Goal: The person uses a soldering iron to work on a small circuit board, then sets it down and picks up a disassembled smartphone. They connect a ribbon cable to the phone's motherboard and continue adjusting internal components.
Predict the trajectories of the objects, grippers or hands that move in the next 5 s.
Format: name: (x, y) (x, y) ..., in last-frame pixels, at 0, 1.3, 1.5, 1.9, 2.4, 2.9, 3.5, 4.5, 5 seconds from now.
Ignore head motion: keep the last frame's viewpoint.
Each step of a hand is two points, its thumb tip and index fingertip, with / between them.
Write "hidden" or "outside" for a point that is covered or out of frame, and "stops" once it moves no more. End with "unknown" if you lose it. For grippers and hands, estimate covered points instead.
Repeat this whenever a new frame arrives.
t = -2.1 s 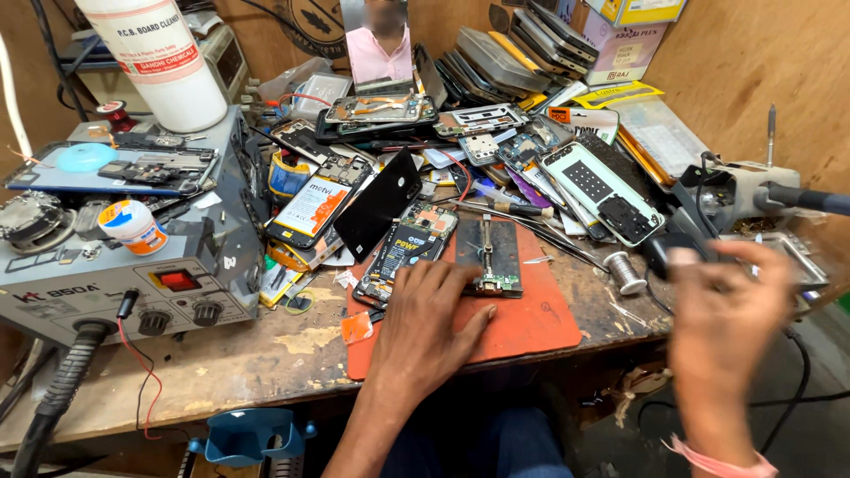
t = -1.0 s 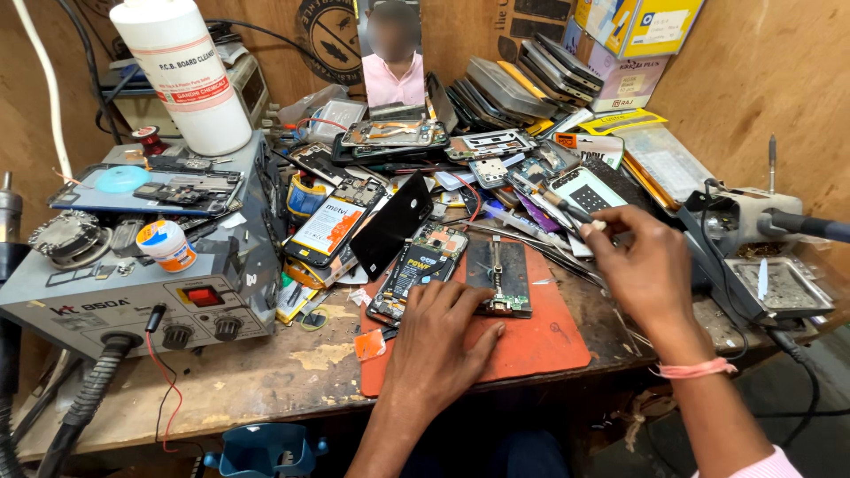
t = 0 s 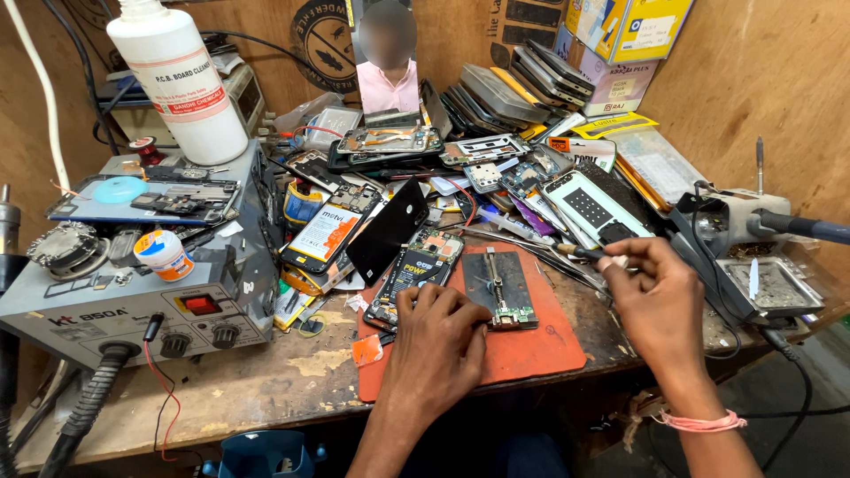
small black-handled brush: (591, 254) hidden hidden (574, 284) stops
thin small metal blade: hidden hidden (531, 271) (534, 312) (529, 314) (535, 312) (517, 318) stops
right hand: (603, 262)/(610, 254) (547, 276)/(559, 275) (542, 279)/(545, 267) (550, 313)/(545, 303) (545, 321)/(546, 311) (553, 318)/(552, 308) (527, 324)/(530, 315) stops

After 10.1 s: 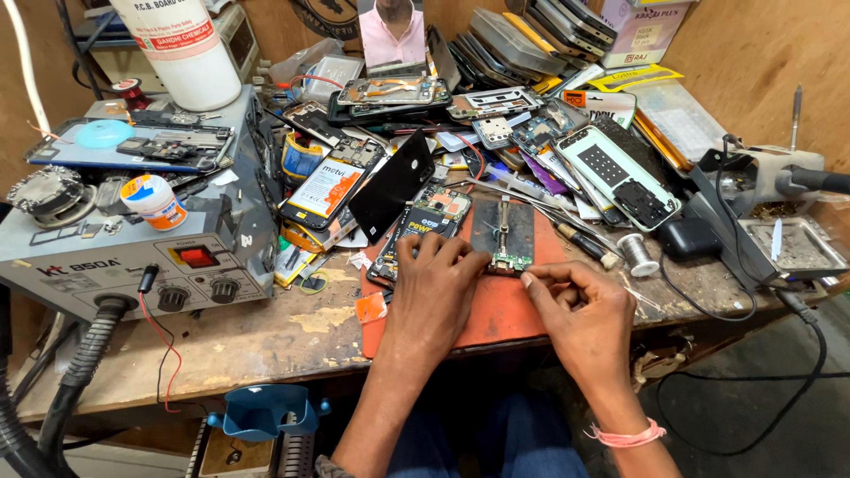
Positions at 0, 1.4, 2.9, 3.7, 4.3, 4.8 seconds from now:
opened smartphone with exposed battery: (424, 228) (429, 225) (449, 226) (532, 223) (541, 225) (536, 232)
black phone back cover: (392, 186) (392, 186) (389, 194) (423, 214) (436, 215) (379, 181)
black phone midframe with grey patch: hidden hidden (432, 282) (444, 262) (450, 250) (450, 250)
left hand: (479, 271)/(485, 258) (450, 254)/(397, 214) (457, 261)/(415, 212) (428, 233)/(418, 219) (429, 232)/(426, 226) (380, 202)/(376, 195)
right hand: (531, 279)/(536, 271) (498, 254)/(525, 234) (471, 207)/(486, 176) (564, 225)/(575, 200) (577, 225)/(584, 209) (570, 227)/(576, 210)

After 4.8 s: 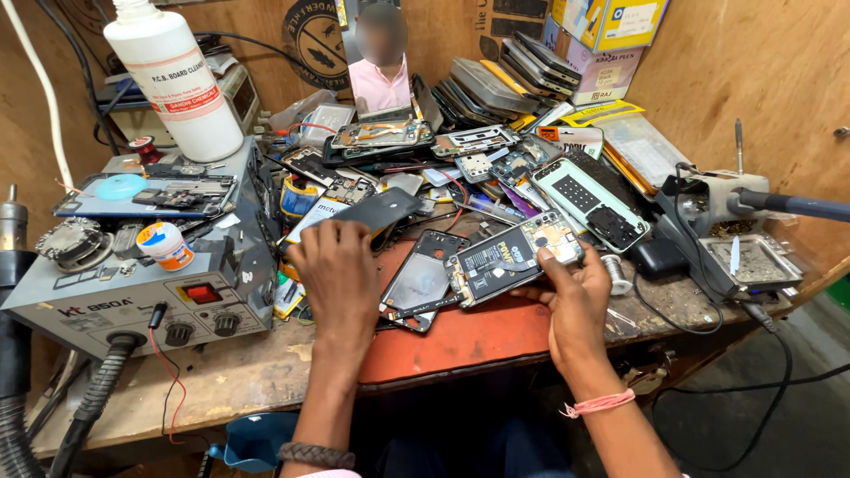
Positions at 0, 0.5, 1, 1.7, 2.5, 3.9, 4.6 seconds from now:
opened smartphone with exposed battery: (514, 258) (517, 256) (520, 253) (518, 254) (500, 258) (408, 245) (439, 253)
black phone back cover: (365, 218) (394, 252) (399, 250) (406, 228) (328, 195) (329, 204) (329, 204)
black phone midframe with grey patch: (424, 278) (425, 280) (414, 276) (408, 233) (339, 209) hidden hidden
left hand: (367, 237)/(363, 230) (437, 319)/(424, 296) (409, 299)/(401, 283) (391, 263)/(401, 227) (332, 225)/(338, 212) (390, 252)/(376, 240) (416, 256)/(407, 239)
right hand: (543, 251)/(549, 236) (546, 250)/(555, 234) (552, 251)/(560, 236) (549, 250)/(559, 235) (531, 251)/(547, 230) (502, 249)/(509, 243) (531, 230)/(522, 218)

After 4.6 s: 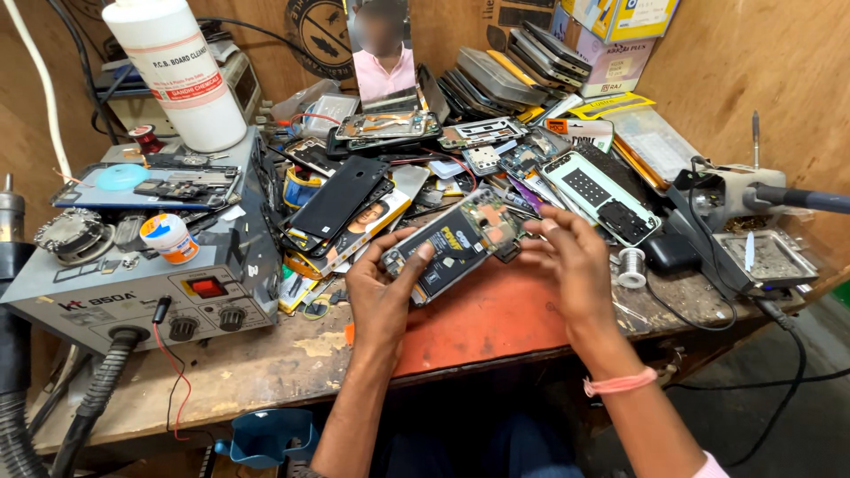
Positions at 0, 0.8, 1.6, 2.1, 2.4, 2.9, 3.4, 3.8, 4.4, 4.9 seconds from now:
opened smartphone with exposed battery: (449, 246) (494, 260) (487, 261) (483, 263) stops
left hand: (426, 249)/(417, 231) (423, 263)/(434, 246) (484, 291)/(478, 264) (490, 286)/(481, 273) (501, 286)/(490, 269) (510, 280)/(501, 267) stops
right hand: (543, 223)/(532, 212) (527, 263)/(516, 244) (517, 277)/(514, 245) (523, 264)/(512, 241) (523, 264)/(512, 241) (523, 264)/(513, 241) (525, 264)/(515, 240) (524, 264)/(512, 242) stops

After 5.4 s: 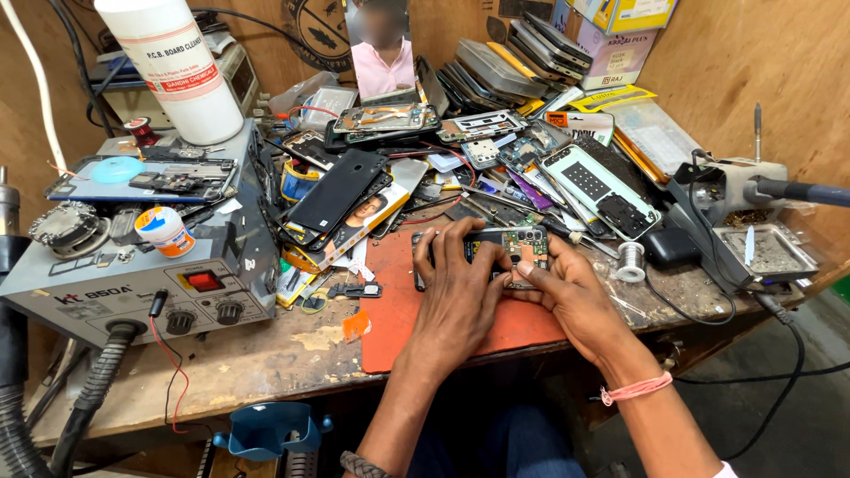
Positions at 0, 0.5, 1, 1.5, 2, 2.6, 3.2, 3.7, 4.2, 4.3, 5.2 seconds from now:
opened smartphone with exposed battery: (482, 259) (482, 259) (482, 259) (481, 260) (484, 261) (481, 262) (483, 256) (485, 254) (484, 256) (486, 254) (500, 208)
left hand: (508, 278)/(501, 260) (510, 282)/(499, 253) (506, 287)/(500, 261) (500, 277)/(500, 265) (499, 292)/(504, 263) (498, 290)/(501, 261) (476, 279)/(482, 258) (482, 272)/(469, 256) (441, 251)/(426, 228) (439, 253)/(430, 234) (453, 268)/(445, 223)
right hand: (522, 261)/(510, 240) (524, 262)/(512, 238) (523, 262)/(513, 240) (521, 261)/(511, 239) (523, 260)/(513, 247) (521, 259)/(512, 248) (524, 255)/(513, 235) (527, 254)/(516, 235) (532, 250)/(521, 237) (537, 248)/(526, 236) (516, 225)/(513, 197)

